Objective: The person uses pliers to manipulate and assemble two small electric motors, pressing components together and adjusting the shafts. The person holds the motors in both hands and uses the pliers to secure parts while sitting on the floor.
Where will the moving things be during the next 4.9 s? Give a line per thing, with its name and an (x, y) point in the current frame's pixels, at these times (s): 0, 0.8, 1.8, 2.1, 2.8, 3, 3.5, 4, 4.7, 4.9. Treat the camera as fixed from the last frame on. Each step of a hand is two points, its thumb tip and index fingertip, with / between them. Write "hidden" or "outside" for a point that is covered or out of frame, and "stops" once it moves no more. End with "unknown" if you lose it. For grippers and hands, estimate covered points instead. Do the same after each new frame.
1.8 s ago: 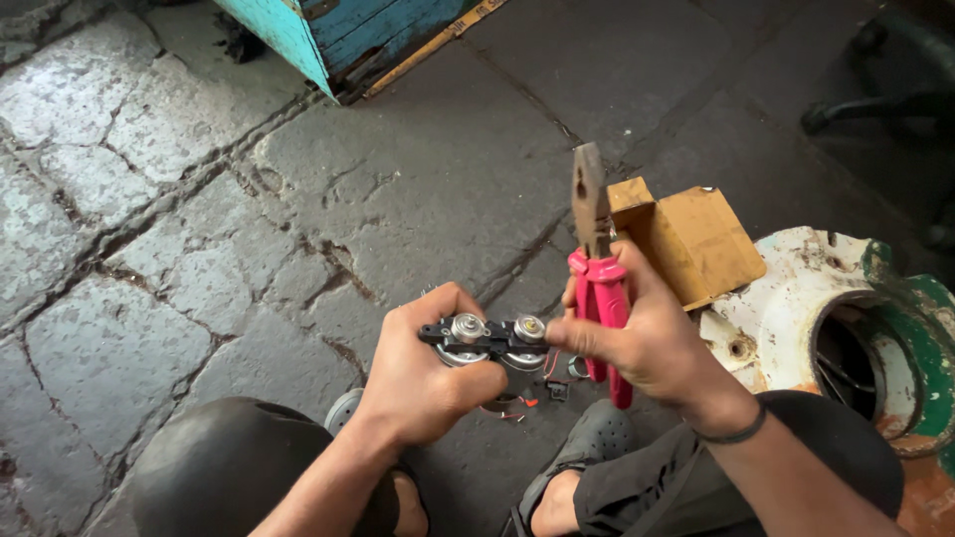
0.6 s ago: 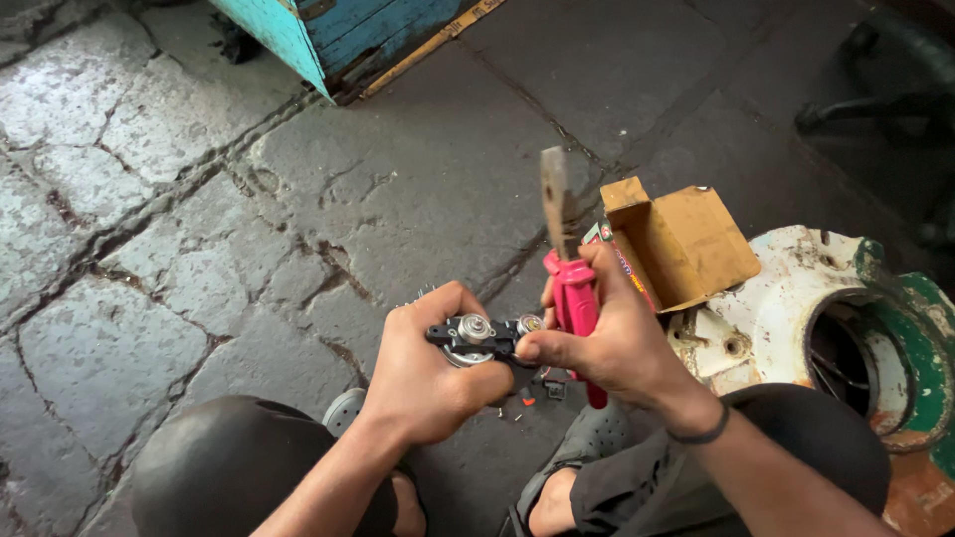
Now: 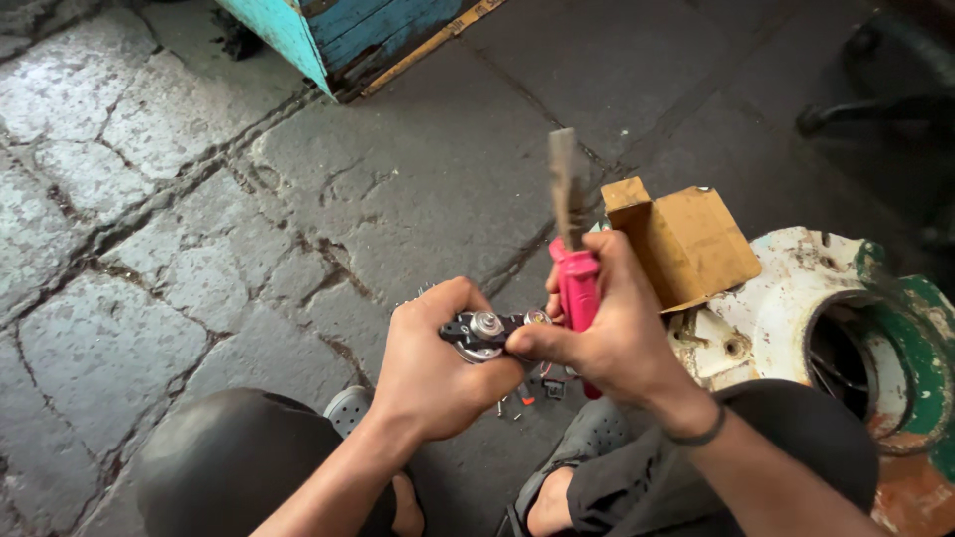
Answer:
pink-handled pliers: (575, 265) (551, 274) (591, 273) (560, 306) (612, 278) (593, 292) (579, 295) (585, 295) (590, 289) (601, 279)
twin silver motor assembly: (495, 339) (499, 337) (494, 335) (490, 339) (456, 324) (449, 328) (451, 330) (448, 325) (454, 316) (456, 314)
left hand: (514, 356)/(482, 341) (510, 360)/(483, 337) (496, 358)/(471, 336) (502, 362)/(480, 337) (459, 326)/(446, 314) (448, 322)/(440, 310) (451, 320)/(441, 311) (454, 320)/(437, 312) stops
right hand: (519, 339)/(561, 260) (506, 345)/(545, 268) (557, 319)/(578, 268) (526, 346)/(557, 283) (594, 300)/(574, 281) (578, 331)/(557, 291) (599, 328)/(561, 265) (602, 312)/(560, 253) (582, 293)/(563, 252) (590, 284)/(571, 243)

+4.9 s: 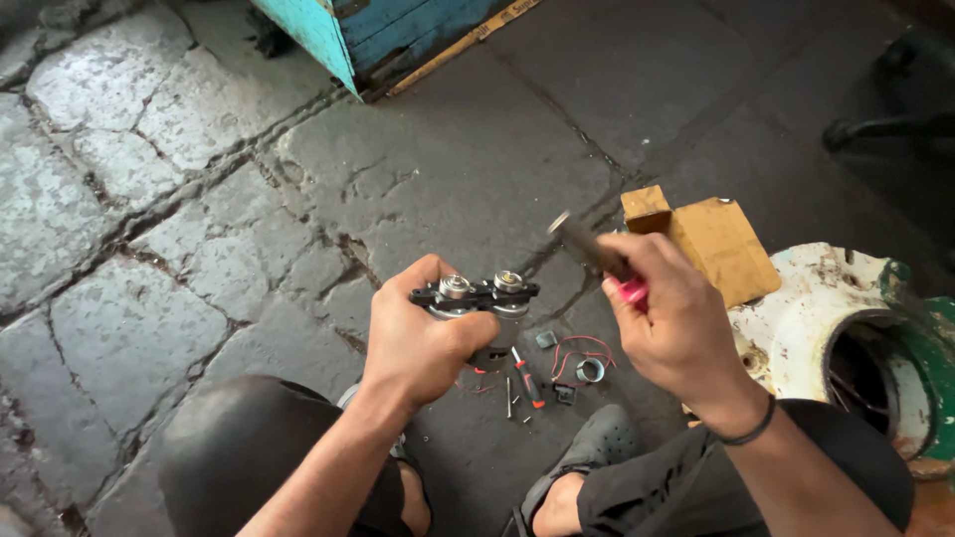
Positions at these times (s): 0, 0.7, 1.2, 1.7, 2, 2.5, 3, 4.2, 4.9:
pink-handled pliers: (622, 280) (606, 257) (640, 237) (562, 308) (563, 318) (595, 304) (588, 298) (572, 299) (655, 257)
twin silver motor assembly: (477, 309) (489, 317) (489, 311) (489, 319) (487, 324) (494, 322) (495, 327) (513, 339) (508, 335)
left hand: (481, 319)/(460, 311) (493, 331)/(473, 322) (496, 326)/(475, 314) (502, 332)/(475, 315) (497, 338)/(474, 316) (506, 338)/(483, 325) (503, 336)/(484, 320) (533, 361)/(518, 340) (517, 343)/(506, 333)
right hand: (611, 285)/(594, 244) (582, 277)/(564, 245) (606, 248)/(594, 213) (568, 304)/(545, 263) (568, 315)/(540, 272) (542, 319)/(538, 299) (540, 313)/(532, 286) (521, 342)/(518, 303) (624, 229)/(616, 212)

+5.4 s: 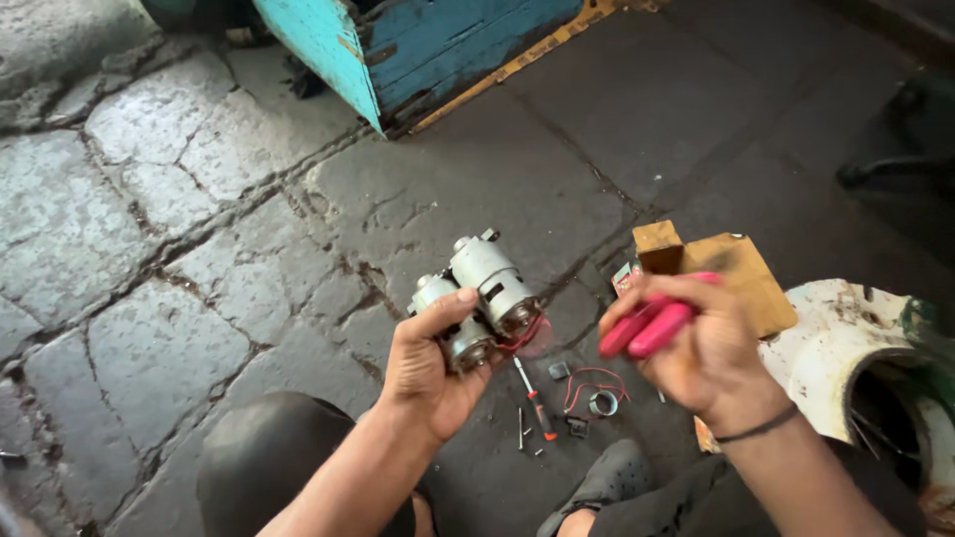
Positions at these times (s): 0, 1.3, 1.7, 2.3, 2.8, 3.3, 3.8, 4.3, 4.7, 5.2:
pink-handled pliers: (664, 310) (573, 259) (561, 261) (585, 250) (759, 217) (572, 255) (652, 216) (767, 225) (702, 223) (577, 268)
twin silver motor assembly: (475, 303) (490, 258) (486, 253) (490, 255) (497, 251) (496, 259) (495, 262) (495, 259) (485, 261) (481, 258)
left hand: (468, 298)/(487, 281) (505, 274)/(487, 235) (496, 269)/(480, 230) (490, 267)/(485, 232) (499, 268)/(491, 232) (489, 275)/(489, 240) (491, 274)/(488, 242) (486, 272)/(487, 238) (475, 276)/(476, 244) (473, 274)/(474, 238)
right hand: (677, 274)/(651, 266) (567, 324)/(591, 241) (563, 332)/(576, 250) (579, 331)/(590, 250) (653, 260)/(696, 209) (572, 311)/(586, 254) (605, 300)/(621, 259) (666, 259)/(690, 250) (620, 279)/(640, 253) (574, 304)/(585, 302)

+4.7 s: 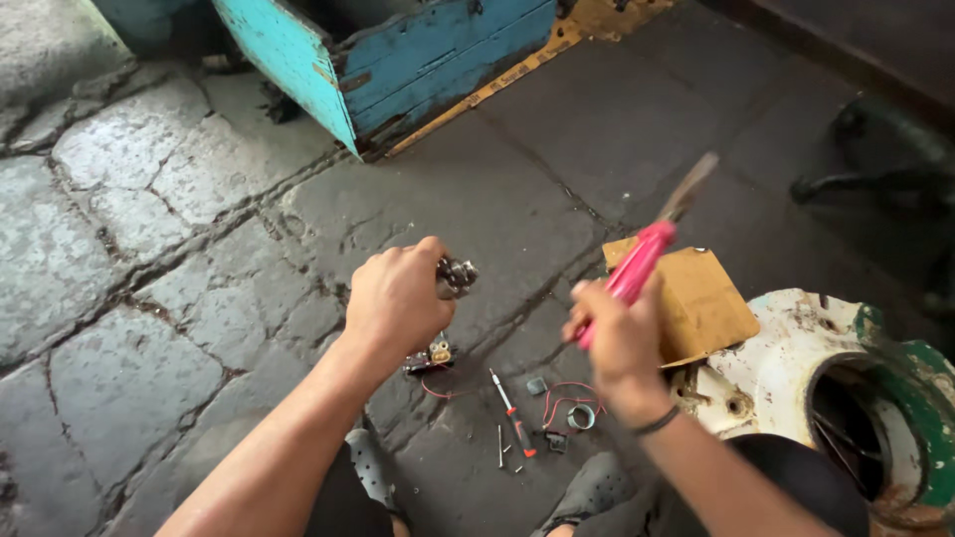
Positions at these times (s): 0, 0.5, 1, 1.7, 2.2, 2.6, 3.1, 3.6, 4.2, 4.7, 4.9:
pink-handled pliers: (652, 242) (540, 287) (625, 266) (600, 282) (606, 283) (601, 289) (611, 295) (597, 280) (610, 251) (580, 289) (581, 284)
twin silver motor assembly: (451, 282) (447, 279) (479, 311) (503, 331) (505, 332) (504, 330) (482, 315) (481, 321) (492, 327) (479, 329) (475, 320)
left hand: (441, 297)/(442, 265) (439, 295)/(439, 260) (491, 338)/(480, 292) (519, 351)/(514, 315) (522, 355)/(516, 315) (526, 351)/(514, 315) (498, 313)/(487, 286) (498, 327)/(487, 292) (510, 352)/(499, 314) (498, 352)/(490, 315) (496, 338)/(485, 302)
right hand: (580, 296)/(598, 270) (538, 321)/(549, 319) (576, 283)/(572, 266) (548, 310)/(563, 290) (558, 311)/(569, 287) (543, 307)/(563, 294) (588, 301)/(579, 293) (580, 321)/(590, 251) (609, 275)/(617, 227) (593, 288)/(593, 250) (591, 289)/(597, 246)

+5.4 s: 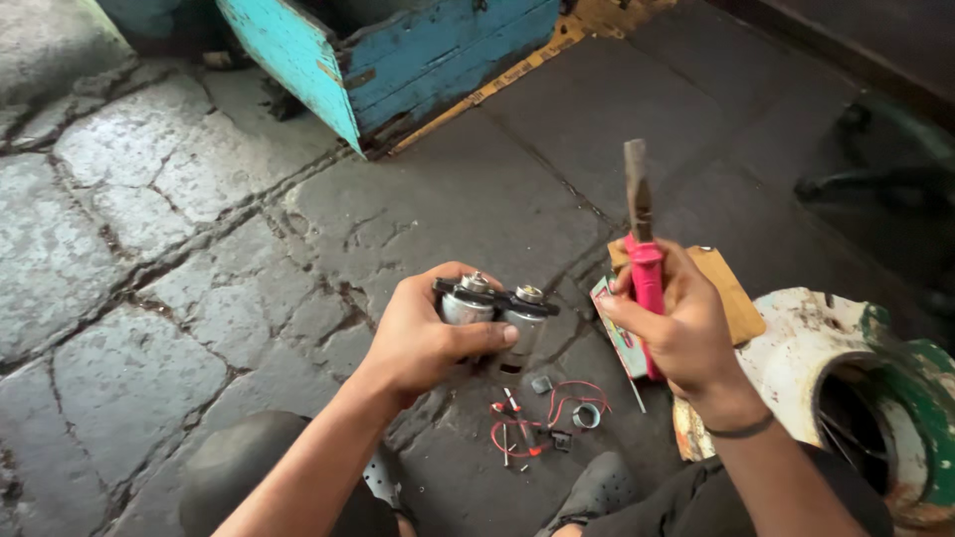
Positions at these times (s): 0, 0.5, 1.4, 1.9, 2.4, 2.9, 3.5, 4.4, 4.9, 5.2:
pink-handled pliers: (645, 257) (651, 265) (589, 278) (587, 295) (664, 290) (627, 304) (628, 305) (595, 316) (593, 313) (590, 327)
twin silver motor assembly: (491, 321) (479, 318) (488, 302) (487, 303) (493, 317) (475, 307) (466, 303) (481, 309) stops
left hand: (510, 337)/(498, 300) (494, 310)/(481, 285) (499, 324)/(485, 280) (500, 324)/(483, 281) (511, 341)/(493, 297) (497, 326)/(477, 285) (488, 323)/(466, 282) (499, 330)/(481, 285) stops
right hand: (605, 299)/(619, 248) (622, 316)/(615, 266) (579, 342)/(590, 270) (583, 333)/(594, 288) (630, 306)/(628, 293) (601, 335)/(599, 301) (614, 348)/(595, 292) (607, 342)/(595, 277) (613, 343)/(615, 267) (579, 354)/(566, 318)

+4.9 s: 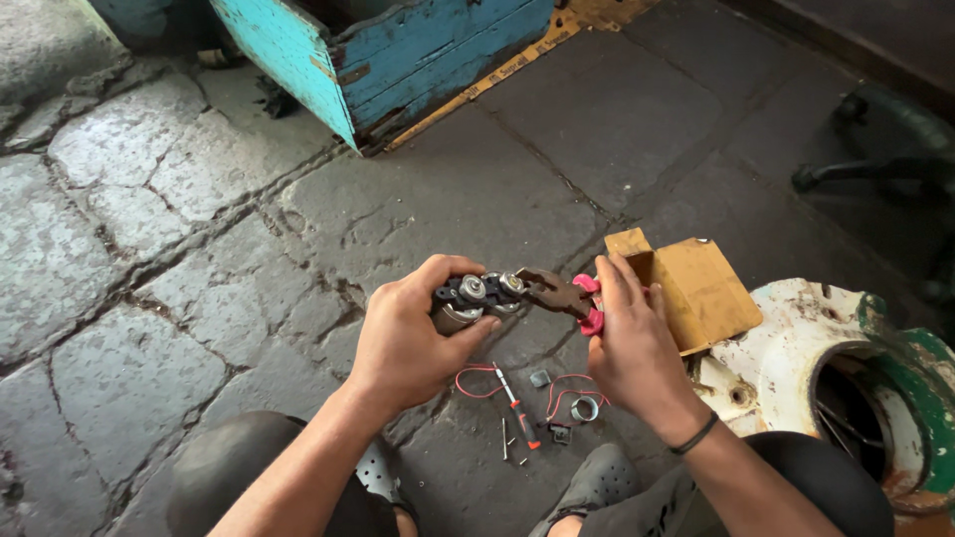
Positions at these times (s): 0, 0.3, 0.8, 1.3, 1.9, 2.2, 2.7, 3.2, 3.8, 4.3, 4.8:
pink-handled pliers: (586, 304) (584, 317) (608, 311) (590, 304) (592, 317) (593, 316) (578, 307) (589, 329) (565, 327) (482, 480) (463, 481)
twin silver motor assembly: (475, 300) (473, 296) (484, 302) (506, 313) (501, 334) (501, 326) (502, 326) (440, 293) (437, 298) (419, 295) (431, 295)
left hand: (490, 322)/(476, 272) (489, 316)/(473, 270) (502, 326)/(485, 277) (523, 338)/(506, 287) (525, 355)/(510, 312) (531, 347)/(510, 302) (527, 344)/(509, 294) (435, 256)/(433, 265) (420, 258)/(434, 264) (407, 263)/(405, 267) (402, 255)/(430, 271)
right hand: (607, 334)/(608, 258) (573, 345)/(559, 309) (571, 321)/(572, 313) (546, 318)/(547, 304) (550, 339)/(544, 324) (549, 330)/(540, 317) (533, 314)/(530, 311) (558, 363)/(557, 309) (538, 362)/(550, 338) (466, 510)/(498, 486) (463, 381)/(465, 380)

